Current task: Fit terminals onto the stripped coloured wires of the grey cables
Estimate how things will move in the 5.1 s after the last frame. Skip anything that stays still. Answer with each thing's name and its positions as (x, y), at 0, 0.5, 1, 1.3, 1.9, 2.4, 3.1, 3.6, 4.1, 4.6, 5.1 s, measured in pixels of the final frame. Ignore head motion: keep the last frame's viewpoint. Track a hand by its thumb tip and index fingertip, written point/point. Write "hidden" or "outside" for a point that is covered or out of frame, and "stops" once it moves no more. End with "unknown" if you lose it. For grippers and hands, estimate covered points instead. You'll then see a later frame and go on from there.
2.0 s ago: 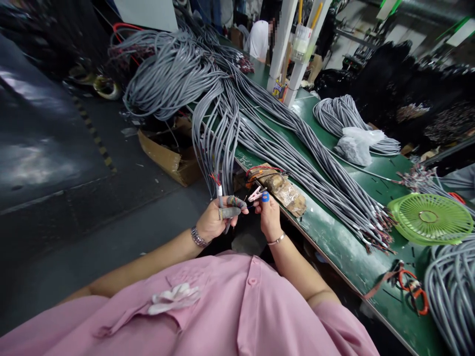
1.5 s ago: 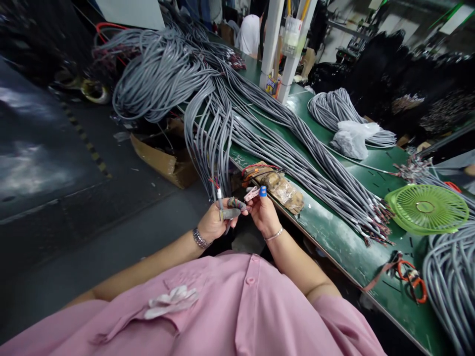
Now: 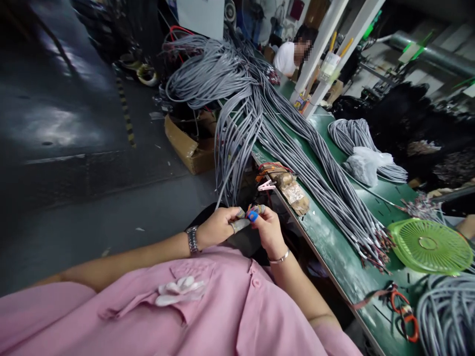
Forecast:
grey cable with stripped coloured wires: (243, 217) (238, 204) (242, 200) (246, 197) (245, 200) (245, 199) (249, 198) stops
left hand: (247, 225)/(245, 227) (240, 206)/(238, 213) (244, 205)/(240, 212) (246, 202)/(242, 209) (246, 205)/(242, 211) (246, 202)/(241, 207) (250, 197)/(249, 201) stops
right hand: (249, 212)/(250, 213) (246, 206)/(247, 208) (246, 200)/(247, 198) (252, 197)/(251, 200) (250, 197)/(249, 199) (251, 198)/(252, 201) (276, 183)/(262, 185) (275, 182)/(264, 186) (276, 184)/(265, 188) (276, 181)/(263, 181) (280, 182)/(265, 184)

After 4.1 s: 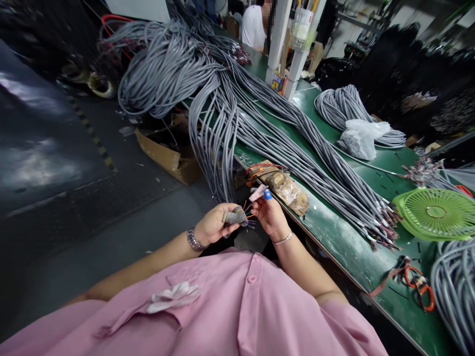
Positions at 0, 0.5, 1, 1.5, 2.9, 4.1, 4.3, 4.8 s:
left hand: (244, 216)/(242, 219) (245, 210)/(243, 215) (245, 211)/(243, 216) (243, 210)/(239, 216) (245, 216)/(241, 223) (244, 210)/(240, 215) stops

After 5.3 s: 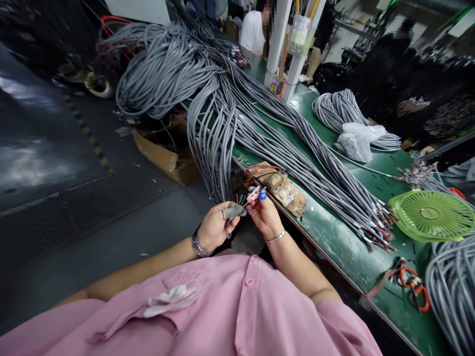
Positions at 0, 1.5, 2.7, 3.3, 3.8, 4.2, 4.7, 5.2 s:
left hand: (240, 209)/(238, 213) (241, 209)/(238, 214) (239, 209)/(236, 213) (243, 211)/(242, 217) (239, 212)/(237, 217) (240, 206)/(238, 211) (240, 208)/(238, 213) (243, 220)/(240, 225)
right hand: (261, 191)/(254, 194) (263, 190)/(253, 194) (262, 193)/(253, 196) (264, 188)/(253, 192) (263, 190)/(254, 194) (265, 192)/(254, 196) (266, 189)/(254, 193) (247, 211)/(249, 213)

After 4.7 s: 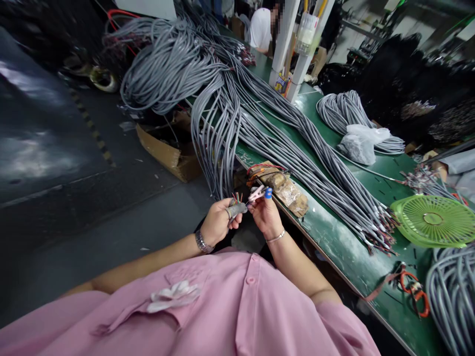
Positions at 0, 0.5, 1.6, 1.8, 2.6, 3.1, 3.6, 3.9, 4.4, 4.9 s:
left hand: (242, 207)/(240, 211) (245, 219)/(242, 223) (240, 214)/(239, 217) (243, 210)/(241, 214) (243, 212)/(241, 215) (243, 205)/(242, 209) (244, 210)/(242, 214) (241, 210)/(240, 213) (244, 207)/(242, 211) (238, 210)/(237, 213)
right hand: (269, 188)/(256, 192) (250, 210)/(251, 212) (269, 197)/(257, 203) (270, 189)/(255, 193) (270, 189)/(257, 193) (266, 192)/(258, 193) stops

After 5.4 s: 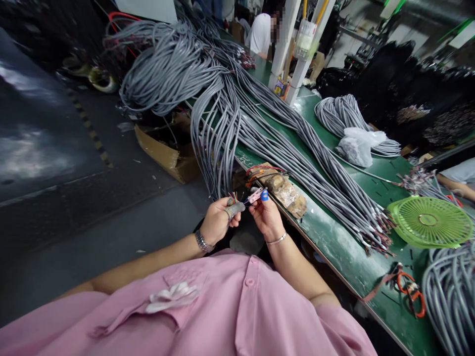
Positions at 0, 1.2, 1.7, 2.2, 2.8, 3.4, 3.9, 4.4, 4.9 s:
right hand: (264, 191)/(257, 195) (243, 211)/(244, 212) (269, 190)/(254, 195) (265, 188)/(256, 196) (265, 193)/(256, 196) (264, 190)/(254, 193) stops

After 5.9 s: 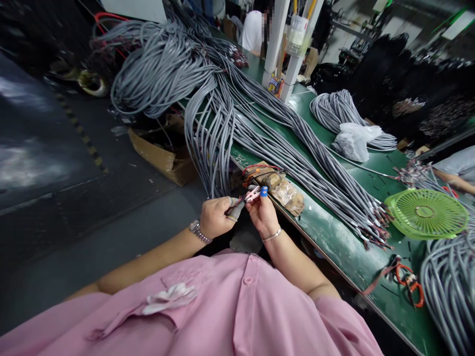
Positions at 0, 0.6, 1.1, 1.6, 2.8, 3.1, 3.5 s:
grey cable with stripped coloured wires: (232, 208) (221, 208) (231, 203) (233, 205) (212, 217) (231, 218) hidden
left hand: (240, 207)/(238, 205) (228, 208)/(226, 207) (238, 202)/(236, 200) (239, 206)/(238, 203) (222, 207)/(220, 212) (240, 224)/(241, 221) (256, 244)/(260, 239)
right hand: (264, 186)/(252, 190) (267, 192)/(250, 196) (263, 192)/(255, 198) (263, 187)/(253, 190) (262, 202)/(253, 206) (269, 211)/(258, 212) (316, 258)/(300, 248)

